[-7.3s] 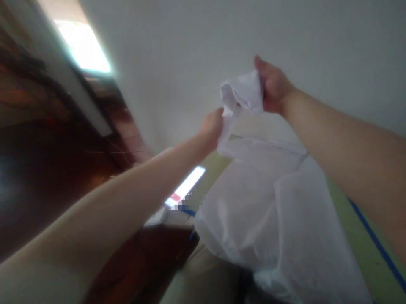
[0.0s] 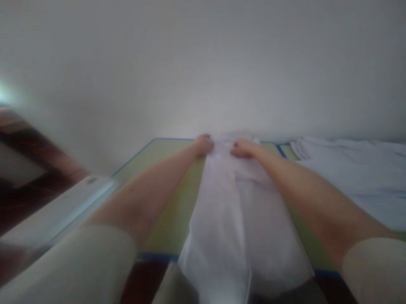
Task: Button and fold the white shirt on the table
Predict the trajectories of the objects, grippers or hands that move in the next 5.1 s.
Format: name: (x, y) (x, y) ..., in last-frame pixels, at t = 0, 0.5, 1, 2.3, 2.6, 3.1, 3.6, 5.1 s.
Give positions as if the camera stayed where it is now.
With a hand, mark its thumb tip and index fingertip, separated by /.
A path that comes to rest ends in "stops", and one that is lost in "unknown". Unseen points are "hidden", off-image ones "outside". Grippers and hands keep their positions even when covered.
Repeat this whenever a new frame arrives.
white shirt: (238, 218) (240, 223) (241, 221) (244, 229) (248, 242) (248, 257) (247, 271) (250, 250)
left hand: (213, 145)/(211, 138) (209, 143)/(211, 145) (209, 139)/(209, 135) (247, 195)/(236, 170) (221, 221)/(222, 209) outside unknown
right hand: (233, 153)/(235, 152) (238, 151)/(242, 151) (249, 152)/(254, 152) outside/(235, 295) outside outside outside (292, 250)/(271, 238)

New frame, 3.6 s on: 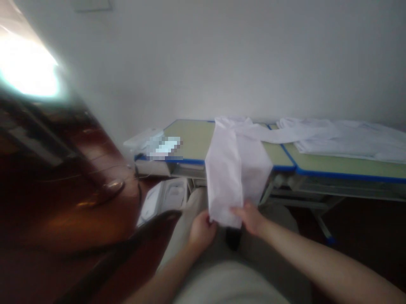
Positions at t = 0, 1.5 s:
white shirt: (237, 165) (238, 156)
right hand: (230, 211)/(226, 202) (253, 137)/(247, 141)

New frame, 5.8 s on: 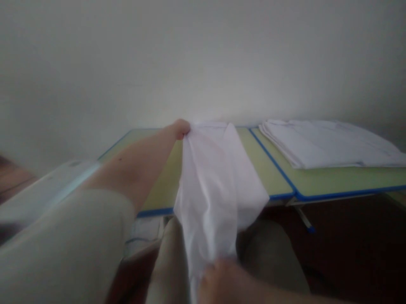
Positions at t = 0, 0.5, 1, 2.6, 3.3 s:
white shirt: (217, 196) (216, 190) (216, 190) (218, 186) (220, 196)
right hand: outside (211, 293)/(212, 294) (218, 157)/(213, 147) (228, 132)/(231, 128) (232, 139)/(235, 132)

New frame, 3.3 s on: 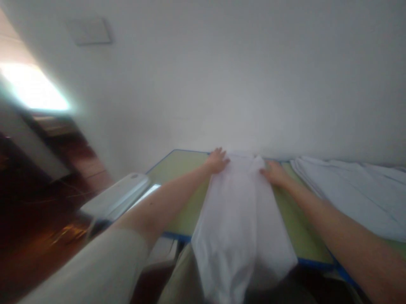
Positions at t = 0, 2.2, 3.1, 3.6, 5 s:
white shirt: (240, 232) (248, 293) outside outside (239, 194)
left hand: (229, 163)/(225, 154) outside/(200, 295) outside outside/(216, 250) unknown
right hand: (260, 172)/(264, 164) outside unknown

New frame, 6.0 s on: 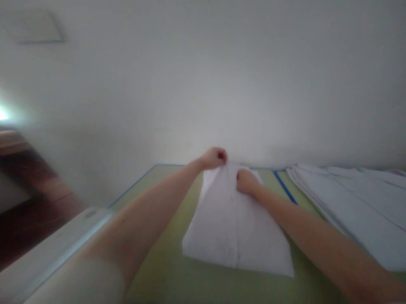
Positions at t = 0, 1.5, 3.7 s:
white shirt: (236, 221) (236, 213) (254, 174)
left hand: (221, 165)/(227, 164) (222, 172)/(219, 166) (261, 142)/(263, 136)
right hand: (234, 180)/(234, 180) (251, 176)/(252, 173) (302, 163)/(296, 154)

